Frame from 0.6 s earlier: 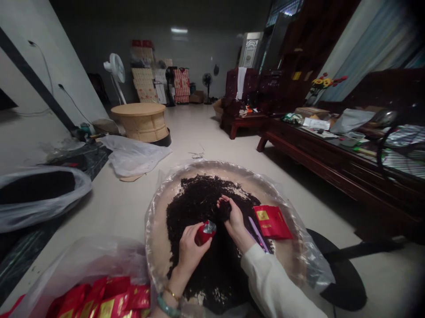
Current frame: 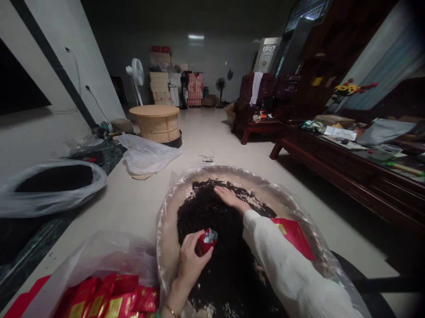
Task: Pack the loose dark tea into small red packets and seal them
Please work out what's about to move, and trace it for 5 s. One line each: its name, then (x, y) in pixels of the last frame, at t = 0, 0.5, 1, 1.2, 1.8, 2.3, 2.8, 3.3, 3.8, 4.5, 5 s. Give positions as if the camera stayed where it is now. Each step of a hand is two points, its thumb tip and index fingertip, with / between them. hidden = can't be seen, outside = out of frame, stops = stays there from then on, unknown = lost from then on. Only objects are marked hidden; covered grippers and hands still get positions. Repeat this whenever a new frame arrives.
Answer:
small red tea packet with gold label: (206, 242) (202, 240) (200, 241) (203, 242) (216, 233) (223, 231) (225, 230) (221, 231) (201, 231) (191, 237) (201, 236)
loose dark tea leaves: (220, 231) (221, 232) (220, 230) (221, 231) (238, 212) (243, 214) (233, 220) (226, 238) (224, 244) stops
left hand: (207, 245)/(205, 232) (203, 242)/(201, 230) (200, 243)/(198, 231) (204, 243)/(201, 230) (217, 236)/(215, 224) (222, 234)/(221, 222) (225, 233)/(223, 220) (224, 233)/(219, 220) (205, 234)/(202, 219) (194, 238)/(192, 223) (204, 239)/(202, 224)
right hand: (213, 189)/(212, 188) (206, 232)/(197, 218) (190, 241)/(192, 239) (198, 237)/(201, 237) (242, 198)/(240, 200) (260, 205)/(247, 199) (260, 205)/(236, 202) (248, 212)/(231, 208) (232, 261)/(233, 231) (186, 294)/(180, 270) (214, 231)/(213, 225)

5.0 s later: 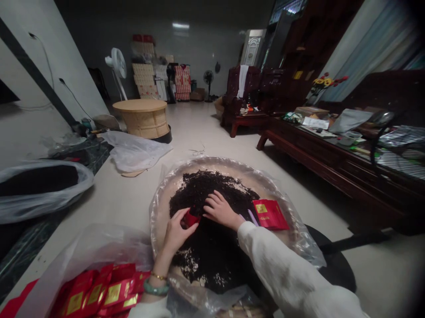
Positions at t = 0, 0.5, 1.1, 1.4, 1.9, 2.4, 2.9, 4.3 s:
small red tea packet with gold label: (191, 219) (189, 220) (192, 219) (197, 217) (210, 210) (206, 210) (206, 214) (212, 224)
loose dark tea leaves: (214, 227) (213, 227) (213, 226) (215, 224) (222, 196) (215, 203) (215, 224) (215, 224)
left hand: (194, 222)/(192, 209) (192, 221)/(190, 209) (195, 222)/(193, 209) (201, 219)/(199, 207) (212, 213)/(209, 202) (210, 213)/(205, 201) (210, 216)/(204, 202) (220, 226)/(209, 215)
right hand: (203, 215)/(202, 210) (207, 221)/(206, 193) (198, 209)/(200, 208) (222, 182)/(220, 189) (236, 178)/(224, 183) (231, 185)/(213, 188) (210, 215)/(205, 216) (212, 219)/(214, 223)

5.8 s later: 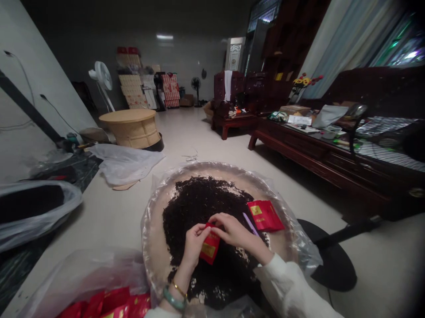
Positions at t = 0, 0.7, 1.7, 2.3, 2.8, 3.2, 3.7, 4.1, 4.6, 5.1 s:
purple handheld heat sealer: (251, 227) (251, 227) (247, 230) (228, 227) (221, 228) (221, 229) (222, 227) (221, 227) (221, 225) (221, 222)
left hand: (212, 227)/(210, 228) (222, 238)/(219, 233) (217, 231)/(214, 227) (223, 240)/(220, 235) (218, 232)/(218, 225) (215, 228)/(217, 224) (224, 244)/(220, 235) (223, 241)/(220, 238) (205, 221)/(220, 236) (208, 224)/(218, 234)
right hand: (213, 229)/(208, 226) (213, 223)/(215, 230) (249, 237)/(249, 227) (226, 236)/(221, 223) (220, 235)/(218, 233) (217, 233)/(217, 235) (219, 234)/(217, 228) (216, 230)/(216, 230) (216, 227)/(219, 233) (216, 227)/(215, 222)

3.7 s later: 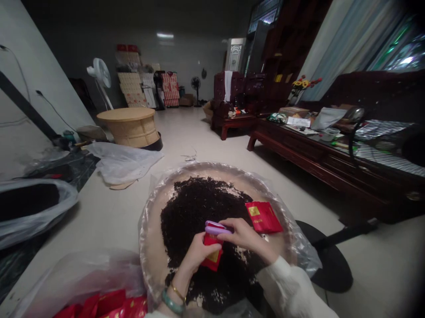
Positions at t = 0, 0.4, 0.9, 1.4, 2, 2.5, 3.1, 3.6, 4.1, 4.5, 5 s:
small red tea packet with gold label: (212, 252) (213, 251) (211, 252) (210, 250) (211, 249) (211, 244) (215, 254) (194, 229) hidden hidden hidden
purple handheld heat sealer: (221, 230) (221, 229) (220, 227) (220, 224) (220, 225) (244, 217) (250, 232) stops
left hand: (223, 246)/(219, 237) (222, 243)/(219, 240) (204, 223)/(219, 238) (206, 225)/(217, 236) (207, 225)/(217, 234) (206, 223)/(217, 233) (215, 230)/(220, 238) (200, 225)/(210, 225) (205, 227)/(214, 231) (209, 229)/(214, 231) (209, 231)/(213, 231)
right hand: (218, 237)/(216, 230) (215, 232)/(215, 231) (215, 229)/(218, 235) (216, 229)/(214, 224) (215, 229)/(215, 231) (239, 217)/(242, 212) (212, 224)/(218, 234) (208, 207)/(206, 215) (258, 214)/(258, 211) (256, 218)/(256, 217) (254, 221)/(257, 214)

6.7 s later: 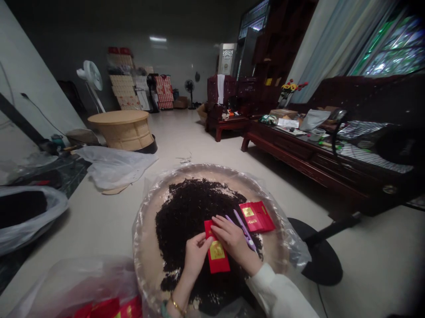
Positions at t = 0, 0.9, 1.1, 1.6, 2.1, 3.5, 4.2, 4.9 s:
small red tea packet with gold label: (216, 247) (210, 249) (208, 252) (208, 253) (214, 248) (201, 232) (199, 231) (194, 232)
purple handheld heat sealer: (243, 231) (243, 231) (243, 231) (243, 231) (243, 231) hidden (253, 221) (253, 221)
left hand: (216, 238)/(215, 233) (205, 230)/(209, 244) (204, 230)/(208, 243) (205, 236)/(209, 238) (209, 239)/(214, 241) (200, 235)/(200, 222) (201, 233)/(197, 221) (197, 233)/(193, 221)
right hand: (216, 232)/(208, 226) (216, 230)/(213, 233) (214, 234)/(210, 236) (211, 242)/(210, 245) (207, 260)/(209, 262) unknown

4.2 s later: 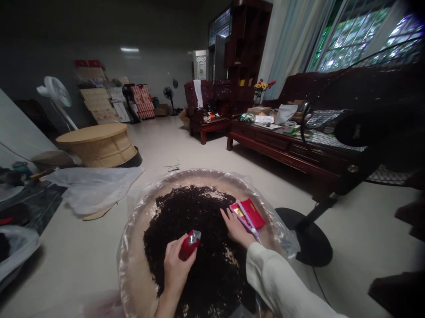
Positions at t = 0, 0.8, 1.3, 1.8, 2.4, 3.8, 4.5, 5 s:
small red tea packet with gold label: (190, 246) (185, 248) (185, 247) (184, 246) (189, 241) (192, 238) (193, 239) (197, 250)
loose dark tea leaves: (194, 246) (194, 244) (194, 243) (194, 244) (212, 212) (194, 247) stops
left hand: (192, 247)/(187, 235) (188, 248)/(183, 236) (187, 249)/(181, 237) (186, 249)/(181, 236) (191, 243)/(186, 231) (194, 239)/(187, 225) (198, 246)/(192, 231) (204, 251)/(198, 235)
right hand: (232, 232)/(220, 212) (210, 218)/(200, 205) (199, 204)/(196, 199) (185, 215)/(185, 209) (211, 200)/(210, 201) (189, 213)/(182, 201) (196, 226)/(190, 217) (194, 232)/(187, 226)

